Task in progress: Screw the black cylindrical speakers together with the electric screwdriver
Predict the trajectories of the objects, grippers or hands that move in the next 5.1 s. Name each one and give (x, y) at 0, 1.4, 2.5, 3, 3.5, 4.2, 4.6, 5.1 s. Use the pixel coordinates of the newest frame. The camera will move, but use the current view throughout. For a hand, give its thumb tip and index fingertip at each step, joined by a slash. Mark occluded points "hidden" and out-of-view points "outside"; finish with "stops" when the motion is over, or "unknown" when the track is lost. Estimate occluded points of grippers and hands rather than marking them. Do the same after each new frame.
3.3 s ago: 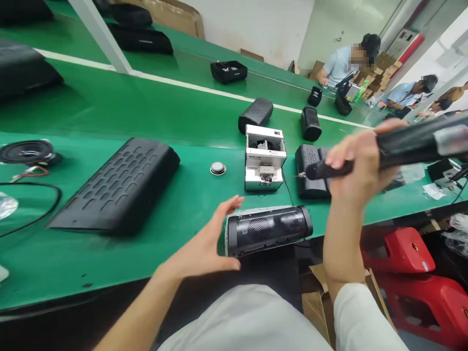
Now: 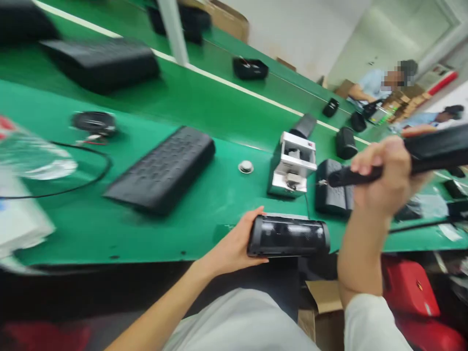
black electric screwdriver: (413, 158) (420, 161) (401, 194) (395, 205) (447, 168) (373, 126) (363, 137) (409, 259)
right hand: (394, 136)/(410, 139) (380, 150)/(389, 147) unknown

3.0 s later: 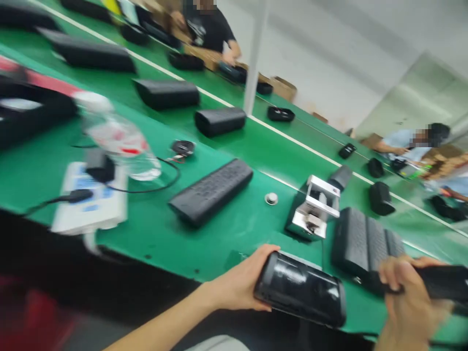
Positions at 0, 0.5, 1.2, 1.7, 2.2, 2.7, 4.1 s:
black electric screwdriver: (428, 283) outside (397, 192) (387, 198) outside hidden hidden
black cylindrical speaker with glossy grille: (301, 290) (295, 288) (288, 290) (279, 283) (300, 279) (295, 280) (304, 283)
left hand: (271, 316)/(279, 250) (267, 303)/(279, 251) (266, 298)/(276, 251) (268, 296)/(275, 247) (273, 308)/(281, 240) (275, 304)/(284, 244) (270, 305)/(282, 246)
right hand: (397, 257)/(416, 267) (433, 224)/(461, 232) (357, 179)/(367, 183) (356, 187)/(366, 192) (438, 285)/outside unknown

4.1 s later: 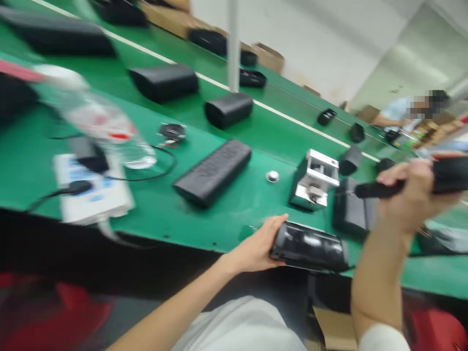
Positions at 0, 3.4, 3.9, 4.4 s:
black cylindrical speaker with glossy grille: (310, 248) (298, 239) stops

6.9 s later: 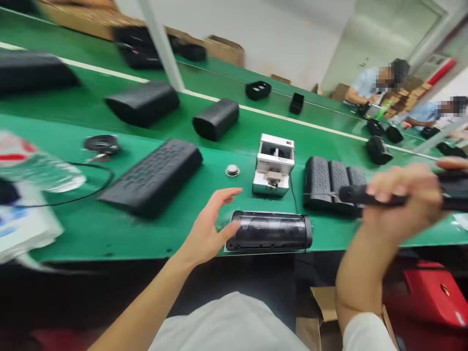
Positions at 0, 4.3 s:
black electric screwdriver: (413, 195) (341, 177)
left hand: (243, 215)/(245, 187) (249, 250)/(242, 206)
right hand: (426, 172)/(455, 167) (327, 183)/(348, 162)

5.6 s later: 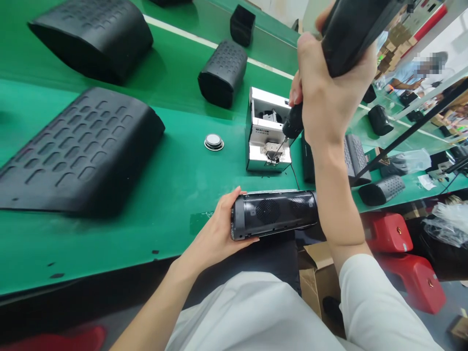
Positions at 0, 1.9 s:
black electric screwdriver: (340, 49) (397, 158)
black cylindrical speaker with glossy grille: (276, 214) (289, 201)
left hand: (254, 234)/(240, 187) (257, 104)/(256, 114)
right hand: (301, 34)/(315, 36) (441, 103)/(435, 139)

